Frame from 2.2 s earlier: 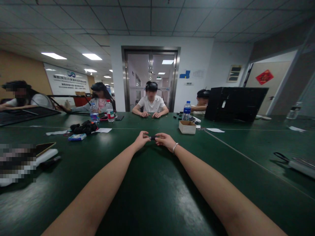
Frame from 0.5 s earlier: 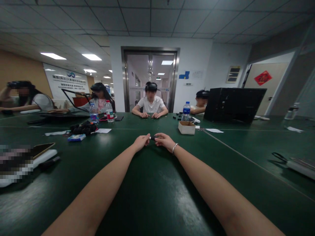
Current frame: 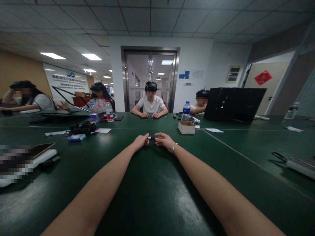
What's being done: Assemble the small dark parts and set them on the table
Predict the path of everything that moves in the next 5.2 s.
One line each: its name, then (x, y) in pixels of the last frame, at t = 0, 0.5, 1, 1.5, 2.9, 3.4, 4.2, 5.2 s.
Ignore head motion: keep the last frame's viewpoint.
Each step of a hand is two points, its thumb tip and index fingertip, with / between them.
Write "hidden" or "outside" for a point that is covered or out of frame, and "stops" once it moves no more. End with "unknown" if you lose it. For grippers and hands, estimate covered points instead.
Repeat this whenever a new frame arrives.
black charger plug: (153, 138) (153, 137) (153, 137) (153, 138) (153, 137) (155, 141) (205, 150) (211, 149)
small silver-white connector: (150, 138) (150, 138) (150, 138) (150, 138) hidden (150, 140) (200, 148) (210, 143)
left hand: (151, 133)/(150, 142) (151, 135)/(149, 142) (151, 135)/(150, 141) (152, 135)/(150, 140) (151, 135)/(150, 140) (151, 136)/(150, 146) (66, 158)/(65, 157) (145, 142)/(146, 142)
right hand: (155, 139)/(155, 136) (155, 139)/(155, 136) (155, 140)/(155, 136) (155, 140)/(155, 136) (154, 140)/(155, 136) (150, 145)/(151, 142) (201, 149)/(200, 150) (210, 140)/(208, 145)

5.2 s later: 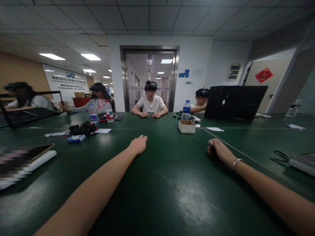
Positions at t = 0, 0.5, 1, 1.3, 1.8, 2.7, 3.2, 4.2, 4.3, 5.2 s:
black charger plug: (50, 163) (50, 163) (50, 163) (98, 150) (147, 137) (154, 139) stops
small silver-white connector: (211, 142) hidden hidden hidden hidden (148, 137) (148, 138) (147, 139) (147, 139) hidden
left hand: (145, 141)/(146, 142) (148, 136)/(151, 138) (148, 134)/(147, 139) (153, 147)/(149, 144) (147, 133)/(147, 136) (151, 138)/(148, 135) (152, 139)/(150, 138) (150, 135)/(147, 143) (150, 135)/(148, 142) (152, 140)/(149, 137)

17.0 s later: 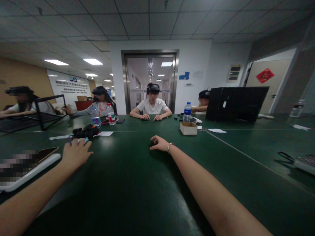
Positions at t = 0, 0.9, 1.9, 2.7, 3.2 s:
left hand: (91, 151)/(91, 145) (155, 140)/(154, 142) stops
right hand: (150, 150)/(151, 141) (155, 147)/(154, 143) (153, 146)/(156, 141) (154, 143)/(152, 139) (156, 141)/(155, 137)

